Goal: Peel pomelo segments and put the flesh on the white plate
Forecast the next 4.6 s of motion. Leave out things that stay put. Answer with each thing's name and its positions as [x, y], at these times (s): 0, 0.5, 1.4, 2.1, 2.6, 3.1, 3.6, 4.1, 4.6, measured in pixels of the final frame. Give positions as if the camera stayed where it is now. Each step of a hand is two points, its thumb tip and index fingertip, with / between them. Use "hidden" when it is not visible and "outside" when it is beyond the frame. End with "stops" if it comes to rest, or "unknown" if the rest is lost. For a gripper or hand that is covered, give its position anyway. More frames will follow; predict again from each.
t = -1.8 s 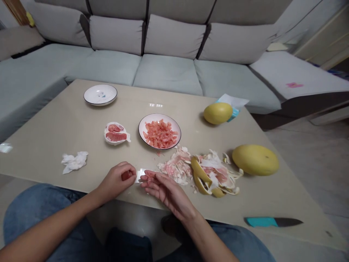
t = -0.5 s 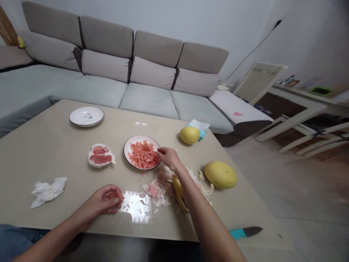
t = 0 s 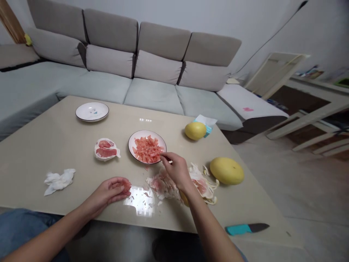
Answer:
pink pomelo segment: [122, 186] [115, 174] [128, 187] [133, 198] [132, 199] [130, 210] [132, 208] stops
left hand: [126, 186]/[128, 183] [115, 174]/[117, 172] [130, 189]/[129, 184] [135, 198]/[135, 194] [135, 202]/[137, 196] [136, 215]/[139, 212] [136, 219]/[136, 208] [137, 216]/[134, 208] [134, 210]/[132, 207]
right hand: [163, 157]/[158, 155] [120, 205]/[119, 209] [155, 182]/[149, 181] [145, 196]/[142, 199] [144, 201]/[139, 203] [151, 199]/[152, 208] [136, 216]/[137, 206] [137, 212]/[137, 211] [141, 208]/[137, 209]

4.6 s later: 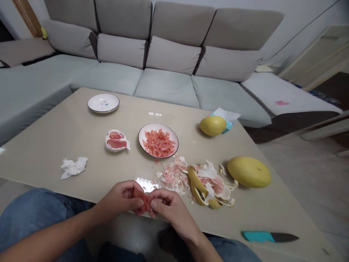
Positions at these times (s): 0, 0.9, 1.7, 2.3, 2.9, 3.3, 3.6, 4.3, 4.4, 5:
pink pomelo segment: [143, 202] [141, 193] [143, 196] [143, 198] [142, 197] [139, 192] [140, 196] [140, 194] stops
left hand: [144, 202]/[142, 199] [143, 193]/[143, 192] [145, 198]/[147, 196] [142, 198]/[145, 198] [140, 196]/[143, 196] [145, 204]/[143, 194] [146, 207]/[143, 198] [146, 199]/[142, 195] [147, 199]/[143, 193] [146, 197]/[145, 193]
right hand: [151, 202]/[146, 201] [160, 186]/[156, 192] [148, 198]/[146, 194] [150, 196]/[143, 196] [152, 193]/[145, 199] [146, 200]/[143, 194] [145, 203]/[144, 201] [145, 198]/[145, 195] [146, 197]/[145, 195] [147, 201]/[144, 192]

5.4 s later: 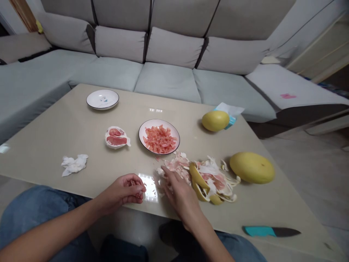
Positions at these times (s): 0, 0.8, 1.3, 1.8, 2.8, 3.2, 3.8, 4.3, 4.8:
pink pomelo segment: [134, 186] [138, 187] [136, 185] [134, 182] [127, 174] [131, 177] [135, 182] [134, 185] [131, 181]
left hand: [144, 187]/[142, 187] [146, 194]/[144, 188] [144, 191]/[141, 187] [142, 187]/[139, 182] [135, 176]/[133, 175] [139, 180]/[137, 177] [143, 187]/[140, 183] [140, 185]/[138, 181] [137, 181]/[135, 179]
right hand: [162, 182]/[162, 184] [146, 191]/[145, 189] [147, 189]/[147, 188] [153, 185]/[148, 182] [170, 143]/[165, 142] [160, 181]/[154, 177] [148, 186]/[146, 190] [147, 191]/[143, 192] [154, 176]/[150, 176]

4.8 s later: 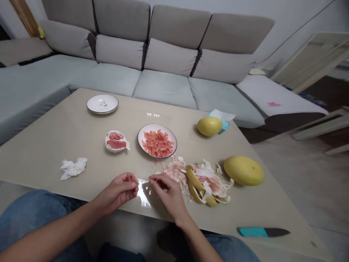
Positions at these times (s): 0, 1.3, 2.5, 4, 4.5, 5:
left hand: [138, 183]/[135, 182] [144, 192]/[138, 183] [141, 188]/[137, 182] [143, 190]/[139, 183] stops
right hand: [153, 179]/[150, 179] [142, 190]/[141, 191] [147, 186]/[145, 184] [142, 193]/[141, 192] [145, 194]/[142, 194] [145, 193]/[145, 196]

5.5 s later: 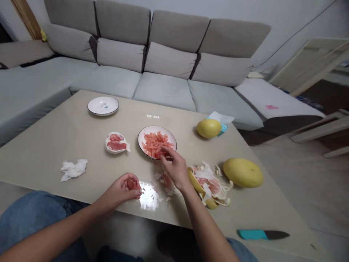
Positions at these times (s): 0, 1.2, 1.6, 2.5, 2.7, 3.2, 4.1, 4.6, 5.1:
pink pomelo segment: [133, 185] [137, 191] [138, 191] [134, 190] [134, 191] [134, 186] [139, 190] stops
left hand: [143, 191]/[138, 184] [145, 199]/[141, 192] [143, 197]/[141, 191] [144, 197]/[138, 190] [144, 198]/[138, 190] [143, 191]/[139, 187] [144, 194]/[142, 189] [146, 202]/[147, 189] [146, 200]/[142, 186]
right hand: [163, 156]/[161, 151] [146, 193]/[144, 195] [150, 190]/[146, 194] [145, 192]/[142, 196] [147, 192]/[144, 198] [166, 166]/[164, 165] [146, 194]/[143, 190] [144, 195]/[142, 197] [145, 194]/[144, 201]

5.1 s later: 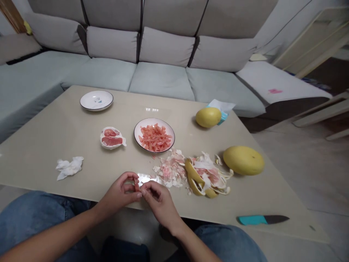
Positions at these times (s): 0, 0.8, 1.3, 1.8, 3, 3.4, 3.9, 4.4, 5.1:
left hand: [143, 194]/[139, 180] [142, 196]/[141, 181] [142, 195]/[139, 181] [137, 185]/[139, 174] [142, 194]/[142, 183] [142, 194]/[141, 184] [142, 194]/[144, 183] [140, 190]/[144, 186] [141, 190]/[140, 181]
right hand: [141, 188]/[141, 195] [145, 195]/[141, 197] [144, 195]/[140, 196] [148, 189]/[143, 182] [148, 192]/[146, 195] [147, 189]/[148, 192] [143, 190]/[140, 189] [146, 186]/[145, 191] [145, 184]/[145, 185]

